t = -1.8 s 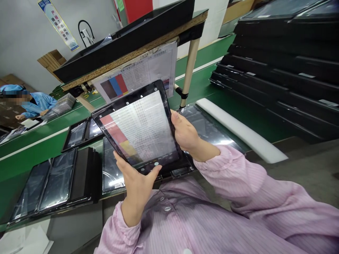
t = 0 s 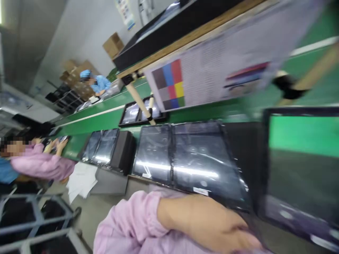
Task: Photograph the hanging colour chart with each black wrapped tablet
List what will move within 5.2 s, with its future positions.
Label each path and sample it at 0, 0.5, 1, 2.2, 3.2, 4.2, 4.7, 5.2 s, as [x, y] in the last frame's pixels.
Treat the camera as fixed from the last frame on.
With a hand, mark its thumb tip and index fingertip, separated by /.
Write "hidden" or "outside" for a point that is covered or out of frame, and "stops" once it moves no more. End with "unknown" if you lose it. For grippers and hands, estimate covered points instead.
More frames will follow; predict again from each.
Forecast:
black wrapped tablet: hidden hidden [212, 142] [184, 133] [301, 175] [305, 166] stops

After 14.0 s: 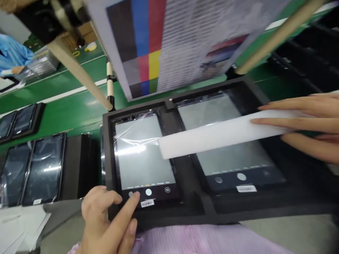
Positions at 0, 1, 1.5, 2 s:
white foam strip: [228, 133] outside outside outside
left hand: [125, 210]/[135, 193] [244, 224]/[295, 202] [175, 218]/[178, 199] [139, 209]/[136, 190]
right hand: [269, 121]/[253, 121] outside unknown

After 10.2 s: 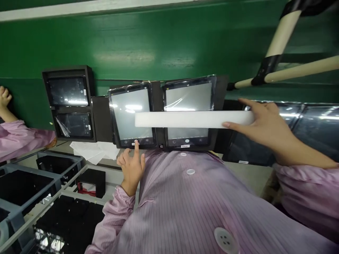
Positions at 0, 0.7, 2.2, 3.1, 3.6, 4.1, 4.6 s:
white foam strip: [193, 119] [167, 118] [214, 90] stops
black foam tray: [165, 115] [165, 115] [165, 115] [105, 123] [72, 111] [65, 107] [65, 107]
black wrapped tablet: [133, 115] [133, 115] [133, 115] [85, 144] [73, 129] [69, 125] [69, 125]
black wrapped tablet: [189, 113] [189, 113] [189, 113] [121, 111] [66, 95] [61, 90] [61, 90]
left hand: [142, 155]/[137, 143] [174, 161]/[179, 151] [132, 149]/[119, 139] [79, 154]/[87, 149] [71, 141]/[75, 137] [98, 141]/[96, 135] [127, 131]/[118, 118]
right hand: [220, 121]/[238, 100] [224, 124]/[241, 100] [217, 149]/[213, 134] [136, 100]/[137, 89] unknown

